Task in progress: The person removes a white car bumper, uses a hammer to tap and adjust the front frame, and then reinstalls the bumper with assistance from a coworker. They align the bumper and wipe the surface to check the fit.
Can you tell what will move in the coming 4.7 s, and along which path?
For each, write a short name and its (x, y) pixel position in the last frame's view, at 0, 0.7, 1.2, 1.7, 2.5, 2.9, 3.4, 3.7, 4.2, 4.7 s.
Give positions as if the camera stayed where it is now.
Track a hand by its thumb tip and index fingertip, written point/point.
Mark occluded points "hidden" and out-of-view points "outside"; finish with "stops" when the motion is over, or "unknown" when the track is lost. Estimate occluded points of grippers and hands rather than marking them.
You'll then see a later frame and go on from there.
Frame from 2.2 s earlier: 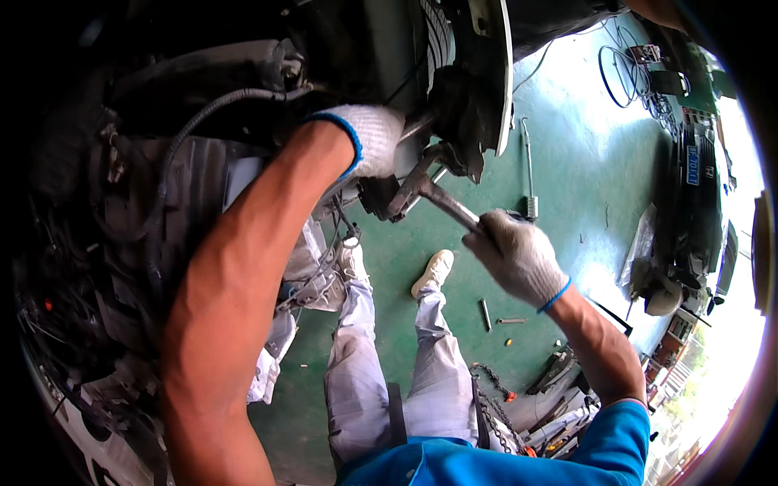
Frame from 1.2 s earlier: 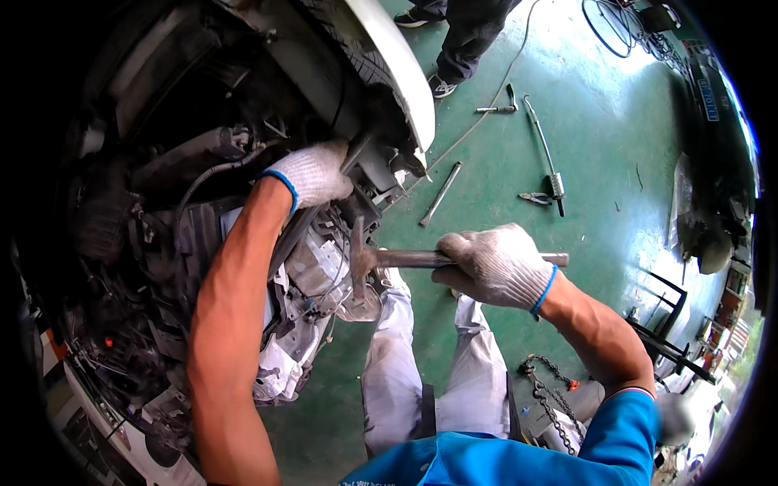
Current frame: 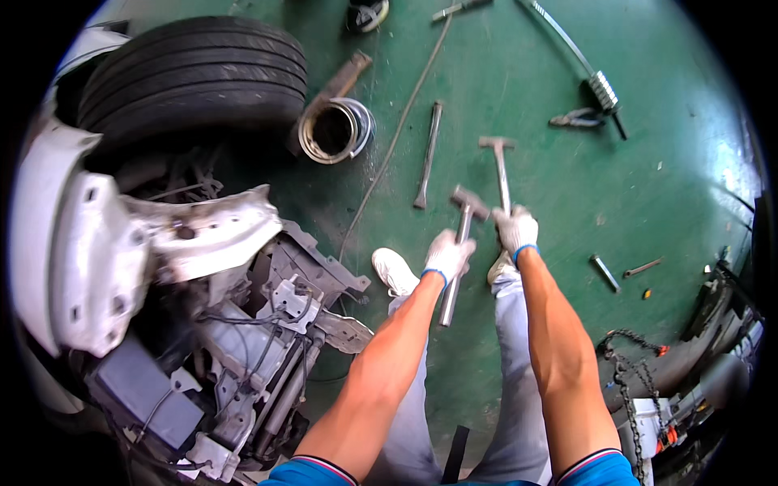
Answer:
slim-headed metal body hammer: (502, 177) (529, 144) stops
heavy block-headed metal hammer: (459, 245) (474, 214) stops
left hand: (479, 246)/(472, 251) (283, 351)/(241, 325) (147, 195)/(173, 205) (133, 172)/(173, 204) (172, 240)/(214, 273) (144, 246)/(177, 283) unknown
right hand: (505, 219)/(512, 227) (543, 315)/(536, 314) (663, 319)/(663, 315) (744, 217)/(737, 211) unknown

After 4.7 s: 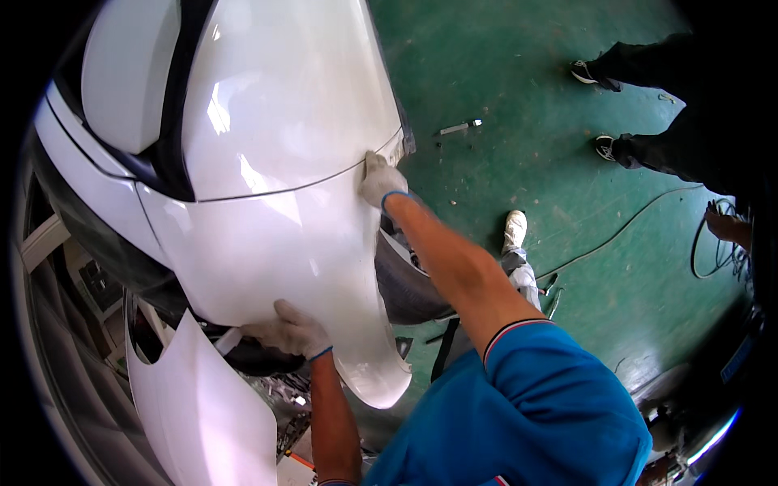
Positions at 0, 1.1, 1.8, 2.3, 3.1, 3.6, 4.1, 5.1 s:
left hand: (283, 298)/(242, 328) (280, 284)/(243, 316) (449, 366)/(437, 355) (443, 393)/(443, 397) (498, 392)/(503, 391) (502, 406)/(504, 407) (438, 415)/(438, 411) (363, 409)/(364, 408)
right hand: (370, 177)/(373, 158) (553, 255)/(557, 254) (526, 300)/(525, 290) (543, 308)/(544, 301) (374, 401)/(365, 399) (367, 374)/(368, 364) (376, 367)/(381, 361) (310, 407)/(309, 400)

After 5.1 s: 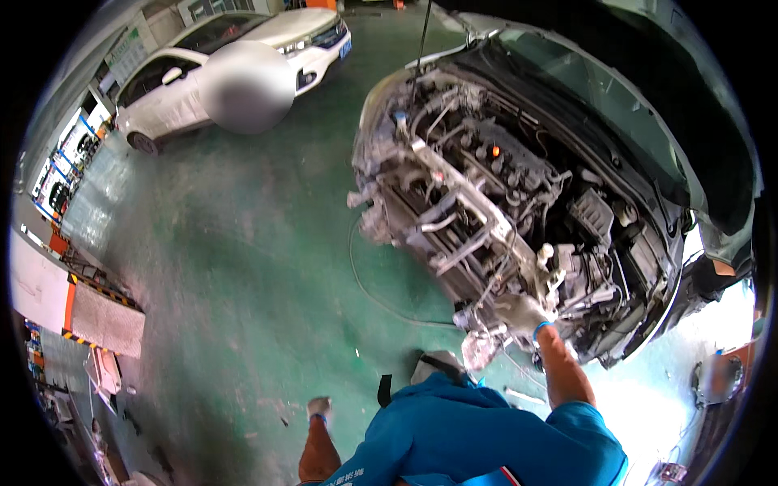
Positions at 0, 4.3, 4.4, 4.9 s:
white car hood: (669, 103) (600, 35) (544, 1) (541, 197)
left hand: (332, 401)/(331, 402) (569, 178)/(583, 174) (520, 102)/(544, 95) (404, 186)/(431, 206)

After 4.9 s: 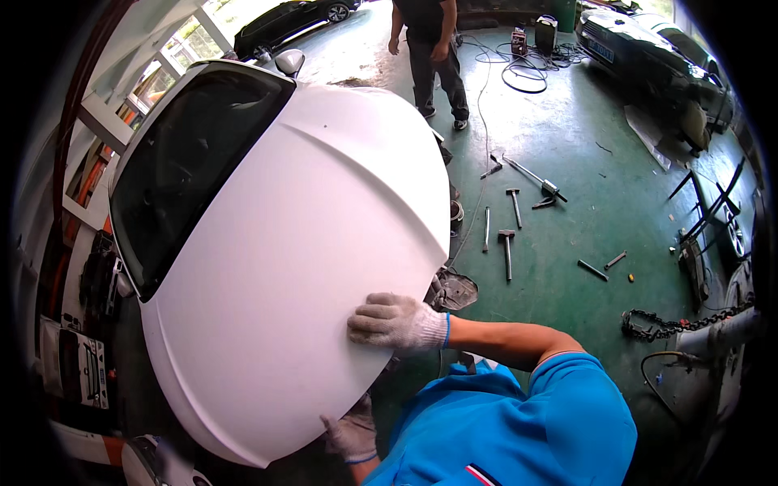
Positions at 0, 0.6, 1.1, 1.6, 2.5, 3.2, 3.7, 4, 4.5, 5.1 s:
white car hood: (298, 267) (305, 244) (309, 254) (314, 240) (332, 175) (335, 143) (326, 141) (324, 138) (330, 144) (332, 138)
left hand: (317, 418)/(330, 387) (339, 409)/(356, 399) (301, 433)/(307, 430) (305, 426)/(313, 434) (421, 202)/(398, 181) (413, 139)/(395, 131) (383, 129)/(373, 116) (385, 128)/(374, 116) (385, 129)/(366, 118) (395, 126)/(381, 120)
right hand: (387, 349)/(357, 337) (424, 261)/(428, 244) (445, 252)/(445, 244) (445, 293)/(449, 293) (574, 240)/(576, 245) (530, 173)/(530, 175) (528, 177)/(526, 176) (512, 148)/(511, 148) (504, 143)/(504, 145) (511, 138)/(511, 140)

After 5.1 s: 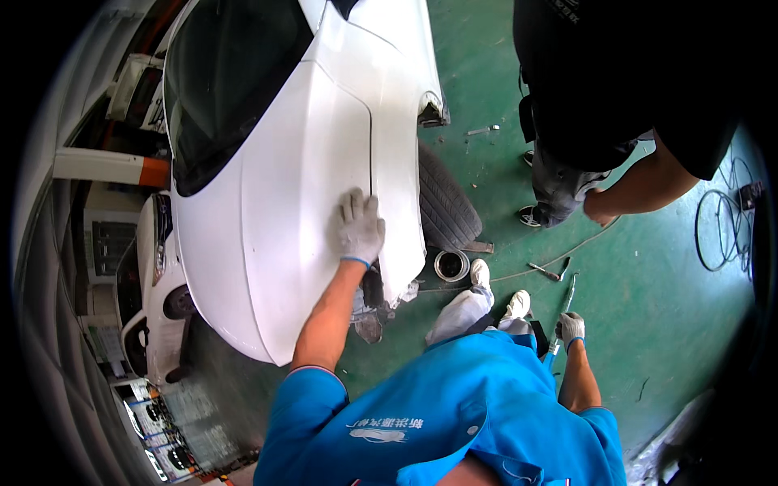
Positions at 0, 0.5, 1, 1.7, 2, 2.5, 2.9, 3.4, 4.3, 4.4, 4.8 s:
white car hood: (274, 213) (273, 219) (273, 219) (273, 219) (273, 219) (273, 219) (273, 219) (273, 219) (284, 205) (278, 210) (287, 205)
left hand: (383, 220)/(376, 196) (392, 249)/(374, 232) (378, 221)/(380, 212) (377, 228)/(362, 215) (383, 232)/(359, 204) (387, 231)/(357, 202) (382, 238)/(360, 204) (388, 238)/(366, 209) (314, 312)/(323, 295) stops
right hand: (559, 316)/(559, 314) (546, 310)/(546, 312) (561, 303)/(560, 306) (565, 305)/(562, 310) (562, 300)/(559, 305) (560, 308)/(557, 314) (557, 307)/(555, 312) (565, 306)/(562, 312) (504, 239)/(502, 232) (455, 197)/(457, 188) (388, 144)/(388, 129)

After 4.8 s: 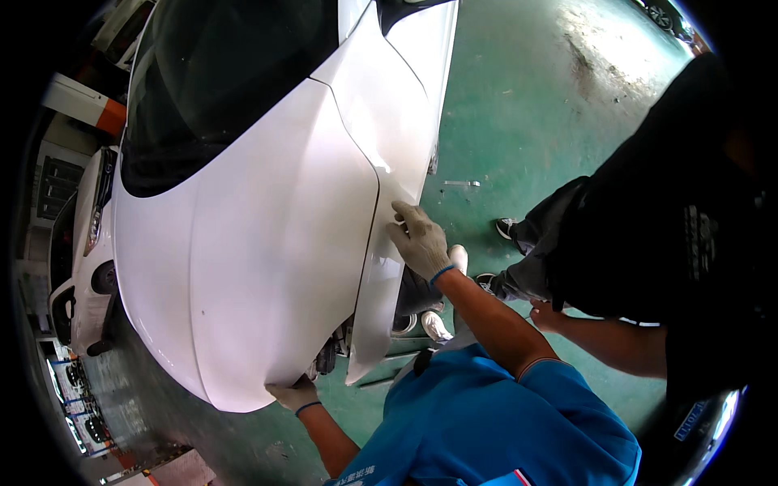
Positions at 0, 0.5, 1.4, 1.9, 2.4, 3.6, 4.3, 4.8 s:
white car hood: (243, 255) (245, 263) (246, 286) (235, 278) (239, 271) (244, 274) (246, 266) (246, 266)
left hand: (265, 379)/(270, 362) (270, 395)/(277, 386) (274, 402)/(284, 396) (272, 397)/(283, 394) (271, 395)/(281, 388) (301, 350)/(310, 340) (358, 382)/(360, 380) (434, 372)/(438, 372)
right hand: (388, 233)/(391, 210) (369, 219)/(360, 191) (343, 179)/(339, 155) (347, 202)/(348, 165) (353, 234)/(354, 228) (530, 269)/(529, 270) (558, 281)/(555, 279) (542, 269)/(538, 266)

